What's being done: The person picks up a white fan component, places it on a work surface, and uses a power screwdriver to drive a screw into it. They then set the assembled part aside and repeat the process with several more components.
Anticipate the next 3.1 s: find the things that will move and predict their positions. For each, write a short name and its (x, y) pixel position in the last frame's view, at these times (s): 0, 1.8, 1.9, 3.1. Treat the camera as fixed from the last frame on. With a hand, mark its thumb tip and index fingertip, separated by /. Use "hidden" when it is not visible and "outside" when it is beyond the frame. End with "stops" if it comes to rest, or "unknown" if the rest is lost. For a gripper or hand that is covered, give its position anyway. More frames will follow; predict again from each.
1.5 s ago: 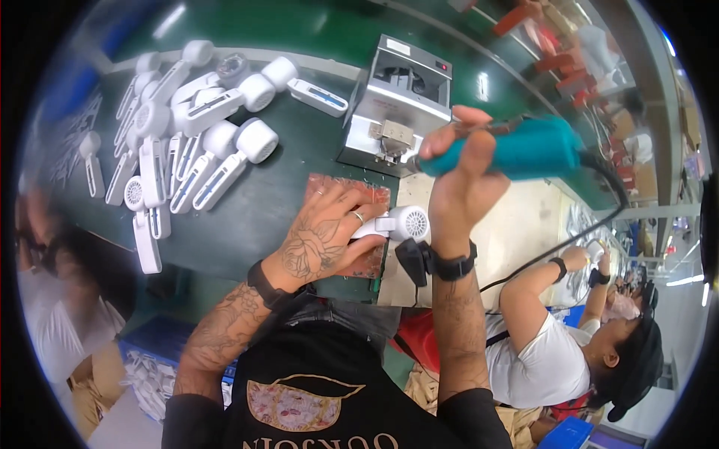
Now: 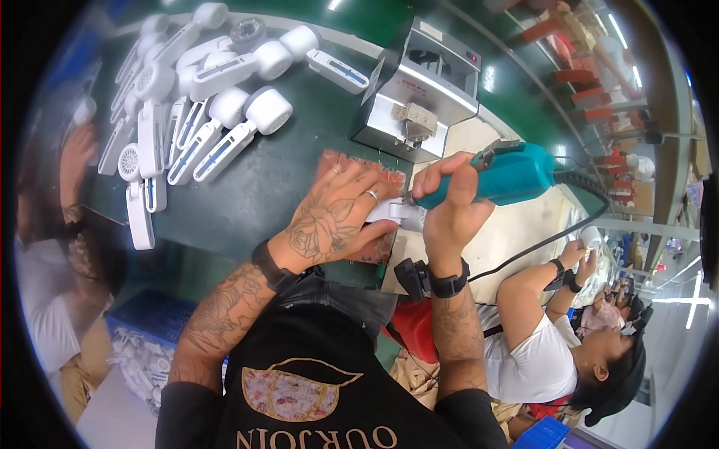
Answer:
teal power screwdriver: (494, 180) (545, 283) (545, 289) (522, 159)
white handheld fan component: (393, 212) (396, 241) (381, 230) hidden
left hand: (390, 224)/(394, 189) (370, 247)/(376, 231) (348, 238)/(353, 217) (146, 175)/(122, 150)
right hand: (471, 168)/(446, 166) (563, 281)/(532, 237) (565, 291)/(536, 246) (510, 139)/(498, 137)

